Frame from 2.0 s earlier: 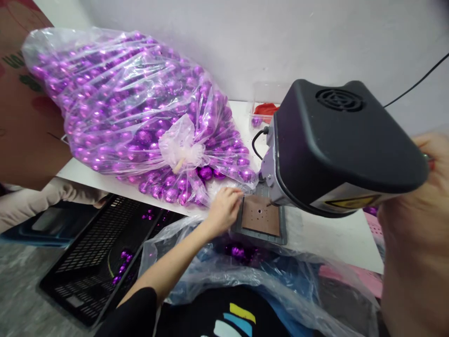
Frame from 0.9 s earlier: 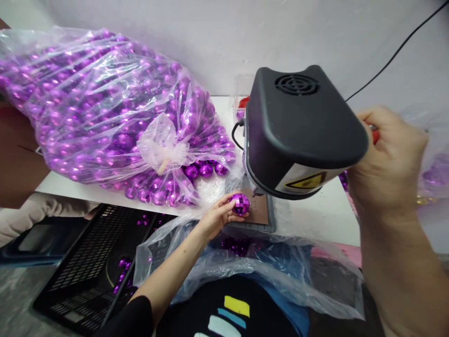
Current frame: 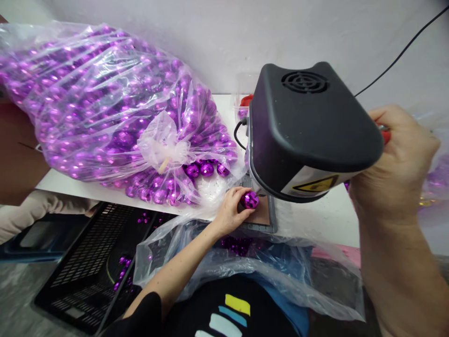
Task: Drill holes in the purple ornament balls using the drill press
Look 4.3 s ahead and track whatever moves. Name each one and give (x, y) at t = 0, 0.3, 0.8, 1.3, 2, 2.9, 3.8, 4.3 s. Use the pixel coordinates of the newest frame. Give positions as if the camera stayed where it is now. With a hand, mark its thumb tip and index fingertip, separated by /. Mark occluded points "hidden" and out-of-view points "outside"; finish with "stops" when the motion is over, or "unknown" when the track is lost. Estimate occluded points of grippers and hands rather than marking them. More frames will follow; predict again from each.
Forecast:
purple ornament ball: (222, 169) (222, 169) (222, 169) (222, 169) (222, 169) (222, 169) (216, 172) (235, 205)
red-handled drill press lever: (384, 135) (383, 134) (383, 137) (358, 219) (334, 232) (394, 171) (384, 135) (379, 136)
left hand: (253, 208)/(252, 192) (258, 211)/(253, 192) (259, 209)/(253, 193) (259, 210)/(253, 194) (259, 211)/(252, 194) (255, 213)/(247, 196) (224, 178)/(220, 166) (232, 196)/(238, 198)
right hand: (338, 121)/(339, 135) (339, 122)/(338, 134) (341, 122)/(336, 136) (323, 210)/(327, 205) (313, 219)/(308, 216) (344, 170)/(344, 164) (337, 125)/(337, 134) (338, 120)/(336, 132)

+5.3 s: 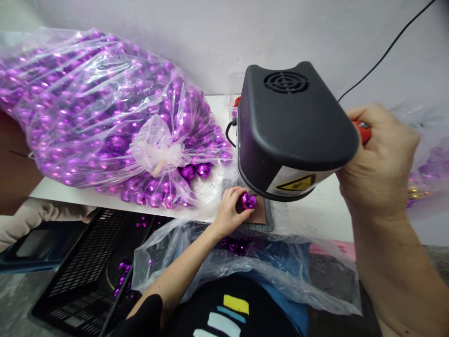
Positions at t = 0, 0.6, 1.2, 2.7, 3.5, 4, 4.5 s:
red-handled drill press lever: (362, 131) (367, 136) (345, 219) hidden (377, 152) hidden hidden
open clear plastic bag: (243, 259) (243, 259) (243, 259) (243, 259) (243, 259) (249, 267) (244, 267)
left hand: (251, 208)/(249, 194) (256, 208)/(250, 195) (257, 209)/(249, 194) (256, 208)/(250, 193) (234, 256)/(231, 231) (231, 297)/(234, 297) (205, 175)/(209, 166)
right hand: (325, 117)/(323, 131) (327, 124)/(325, 135) (310, 206)/(316, 206) unknown

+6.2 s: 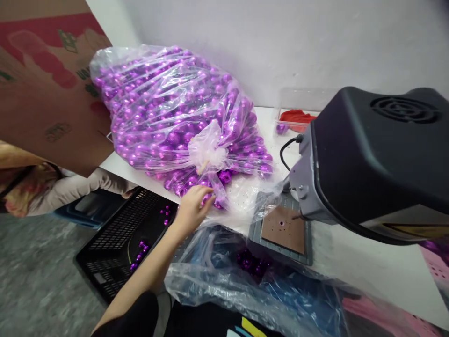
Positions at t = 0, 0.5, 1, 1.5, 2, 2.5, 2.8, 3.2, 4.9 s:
purple ornament ball: hidden (232, 176) (258, 219) (279, 216) (289, 220) (286, 221) (287, 222) (287, 221) (264, 274)
red-handled drill press lever: hidden hidden outside outside outside outside outside (429, 291) hidden
left hand: (213, 195)/(213, 192) (235, 186)/(232, 170) (253, 209)/(263, 214) (284, 226)/(280, 209) (294, 232)/(290, 213) (293, 232)/(288, 213) (295, 234)/(288, 212) (297, 233)/(290, 214) (265, 290)/(276, 258)

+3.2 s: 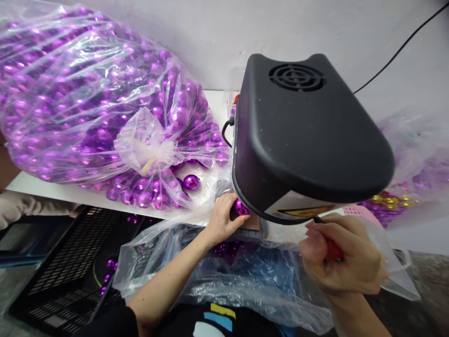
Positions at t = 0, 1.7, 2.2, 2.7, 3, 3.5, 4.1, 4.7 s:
purple ornament ball: (242, 207) (228, 261) hidden hidden hidden hidden hidden hidden
purple ornament ball: (191, 183) (191, 183) (190, 184) (219, 218) (231, 208) (238, 204) (241, 206) (240, 208)
red-handled drill press lever: (333, 249) hidden hidden (391, 141) (381, 144) (382, 144) (382, 144) (387, 201)
left hand: (250, 216)/(245, 198) (230, 276)/(237, 243) (197, 189)/(195, 180) (219, 214)/(225, 201) (238, 215)/(233, 199) (242, 210)/(241, 196) (249, 211)/(246, 199) (251, 213)/(244, 199)

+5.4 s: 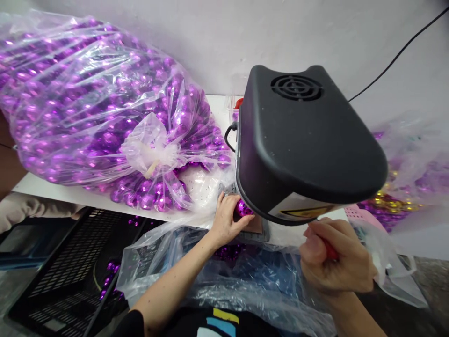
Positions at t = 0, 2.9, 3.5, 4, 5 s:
purple ornament ball: hidden (196, 196) (229, 209) (238, 206) (243, 207)
red-handled drill press lever: (328, 248) hidden (382, 148) stops
left hand: (253, 217)/(247, 200) (201, 204)/(202, 186) (235, 215)/(232, 200) (244, 213)/(240, 199) (250, 215)/(250, 203)

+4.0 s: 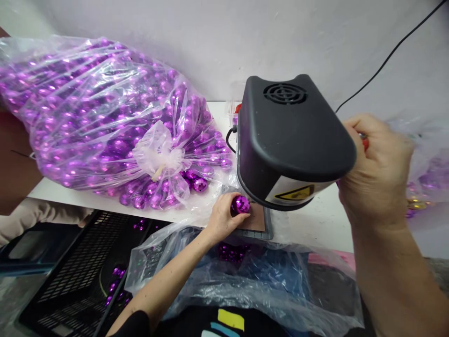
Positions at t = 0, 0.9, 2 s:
red-handled drill press lever: (364, 142) (365, 141) (347, 231)
left hand: (247, 212)/(243, 198) (253, 213)/(252, 202) (257, 216)/(250, 199)
right hand: (333, 122)/(321, 144) (340, 121)/(320, 141) (308, 218)/(316, 218)

